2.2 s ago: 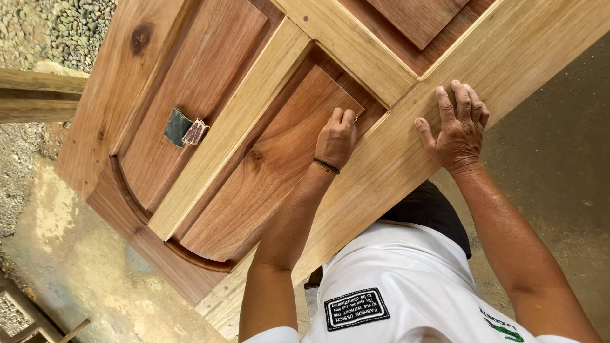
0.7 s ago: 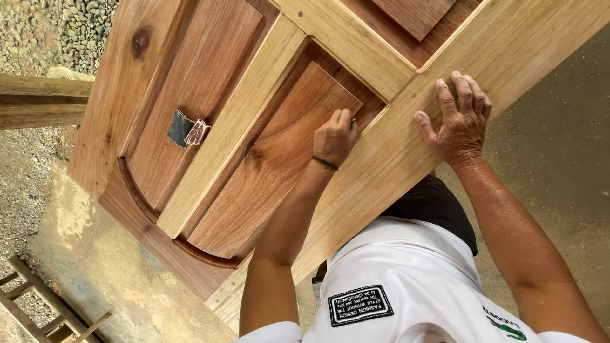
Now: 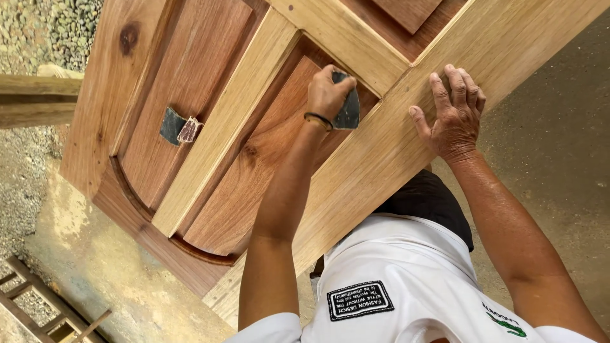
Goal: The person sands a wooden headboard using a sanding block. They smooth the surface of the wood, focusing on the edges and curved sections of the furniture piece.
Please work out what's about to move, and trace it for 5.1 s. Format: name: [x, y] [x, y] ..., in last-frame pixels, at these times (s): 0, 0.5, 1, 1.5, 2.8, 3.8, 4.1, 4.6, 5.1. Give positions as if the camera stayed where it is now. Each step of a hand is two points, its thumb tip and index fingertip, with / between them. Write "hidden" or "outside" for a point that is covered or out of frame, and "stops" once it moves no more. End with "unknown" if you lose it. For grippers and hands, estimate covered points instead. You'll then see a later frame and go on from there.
folded dark gray sandpaper: [347, 103] [370, 98] [358, 94] [352, 86] [313, 58] [291, 56] [288, 74] [216, 186] [194, 213]
left hand: [353, 85]/[346, 82] [313, 116]/[315, 110] [266, 149]/[253, 140] [265, 148]/[252, 140] [261, 148]/[249, 141] [252, 149]/[237, 143] [218, 183]/[213, 183] [205, 267]/[189, 272] [203, 270]/[193, 270]
right hand: [412, 110]/[431, 79] [363, 101]/[373, 98] [356, 95]/[366, 94] [350, 92]/[360, 93] [318, 67]/[319, 65] [291, 59]/[284, 58] [288, 77]/[284, 76] [223, 192]/[212, 193] [198, 218]/[200, 214]

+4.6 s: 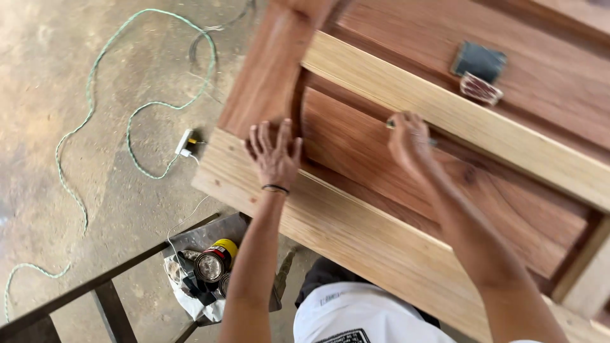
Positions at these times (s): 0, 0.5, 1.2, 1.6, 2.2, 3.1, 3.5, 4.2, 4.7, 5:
folded dark gray sandpaper: [404, 129] [365, 106] [514, 188] [349, 102] [530, 206] [552, 261] [563, 253] [537, 287] [390, 211] [320, 181]
left hand: [299, 139]/[287, 119] [299, 141]/[288, 123] [293, 147]/[287, 131] [298, 142]/[288, 122] [300, 135]/[293, 117] [479, 274]/[491, 250] [484, 276]/[494, 253] [445, 250]/[442, 232] [316, 193]/[310, 170] [269, 169]/[255, 142]
right hand: [394, 136]/[392, 123] [359, 113]/[362, 113] [511, 189]/[509, 186] [339, 102]/[340, 99] [499, 202]/[510, 184] [550, 269]/[558, 263] [561, 254]/[561, 251] [551, 295]/[541, 279] [394, 223]/[390, 213] [325, 187]/[322, 182]

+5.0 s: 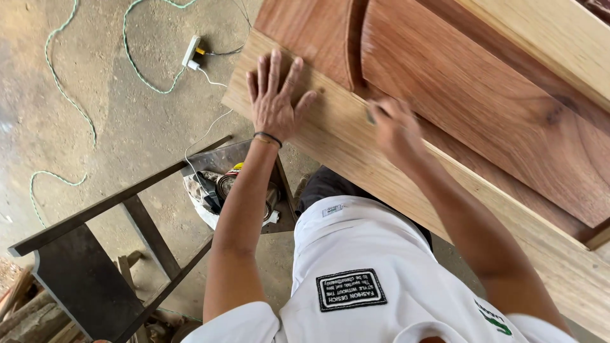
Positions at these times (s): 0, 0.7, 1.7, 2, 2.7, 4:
folded dark gray sandpaper: [372, 113] [301, 58] [330, 111] [270, 73] [228, 68] [488, 165]
left hand: [314, 94]/[298, 58] [232, 43]/[247, 46] [190, 55]/[230, 53] [191, 56]/[222, 48] [162, 62]/[226, 62] [406, 132]/[406, 101]
right hand: [377, 120]/[373, 114] [300, 87]/[279, 74] [332, 131]/[312, 125] [277, 102]/[257, 94] [239, 104]/[217, 95] [457, 175]/[467, 161]

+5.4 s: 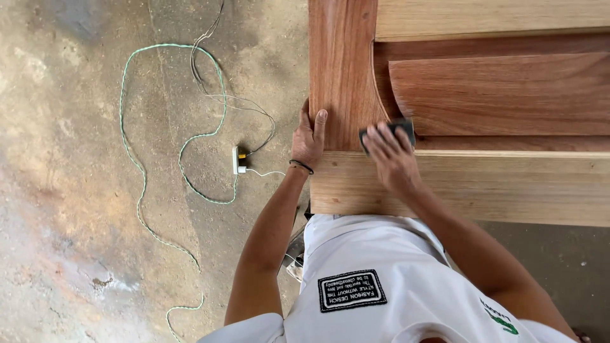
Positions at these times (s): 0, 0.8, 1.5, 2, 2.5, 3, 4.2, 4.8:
folded dark gray sandpaper: [388, 134] [406, 134] [393, 127] [375, 72] [384, 105] [375, 62] [387, 112] [378, 81]
left hand: [322, 110]/[309, 95] [332, 73]/[304, 66] stops
right hand: [379, 151]/[363, 138] [415, 151]/[411, 130] [391, 138]/[393, 129] [370, 86]/[371, 58] [378, 120]/[384, 102] [369, 76]/[376, 53] [382, 118]/[383, 98] [374, 87]/[378, 68]

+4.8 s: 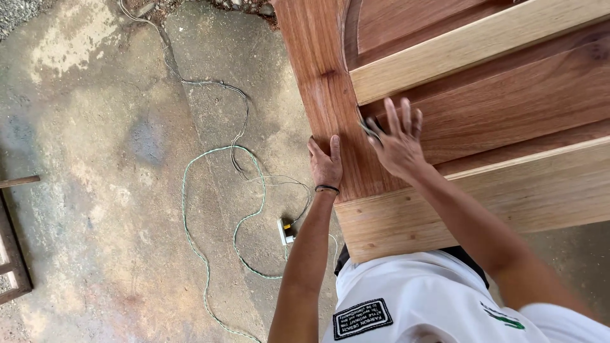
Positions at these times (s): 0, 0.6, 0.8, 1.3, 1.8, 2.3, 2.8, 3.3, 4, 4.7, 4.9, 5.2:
folded dark gray sandpaper: [372, 131] [370, 124] [410, 168] [407, 164] [394, 160] [415, 151] [408, 154] [388, 143] [363, 110] [362, 111] [374, 131] [362, 109]
left hand: [334, 136]/[313, 135] [335, 136]/[313, 135] [334, 137]/[313, 136] [334, 136]/[313, 136] [334, 137]/[314, 136] [335, 135]/[314, 135] [335, 135]/[314, 135] [335, 135]/[313, 136] [335, 135]/[312, 134] [329, 141]/[310, 142] [330, 142]/[313, 141] [323, 142]/[312, 142]
right hand: [370, 136]/[369, 121] [370, 136]/[371, 121] [409, 176]/[404, 161] [407, 171]/[400, 157] [396, 165]/[393, 153] [421, 163]/[423, 146] [405, 160]/[414, 156] [384, 144]/[390, 144] [366, 114]/[366, 114] [366, 118]/[368, 118] [376, 127]/[379, 131] [367, 116]/[372, 121]

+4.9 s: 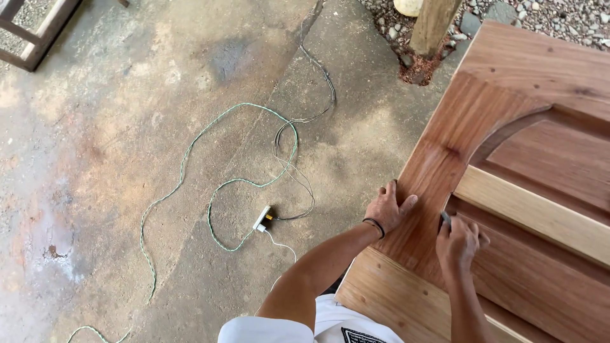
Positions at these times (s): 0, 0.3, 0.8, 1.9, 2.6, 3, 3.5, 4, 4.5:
folded dark gray sandpaper: [444, 221] [452, 199] [444, 216] [441, 226] [465, 300] [468, 301] [469, 293] [465, 292] [447, 260]
left hand: [415, 199]/[395, 184] [411, 194]/[395, 185] [410, 194]/[393, 185] [412, 193]/[396, 181] [410, 202]/[390, 190] [408, 206]/[389, 196] [408, 203]/[389, 196] [400, 200]/[383, 185] [405, 205]/[384, 193]
right hand: [448, 220]/[448, 225] [451, 206]/[452, 213] [449, 220]/[449, 224] [449, 229]/[447, 234] [477, 296]/[469, 304] [478, 295]/[473, 302] [473, 287]/[471, 294] [471, 285]/[468, 293] [452, 270]/[453, 266]

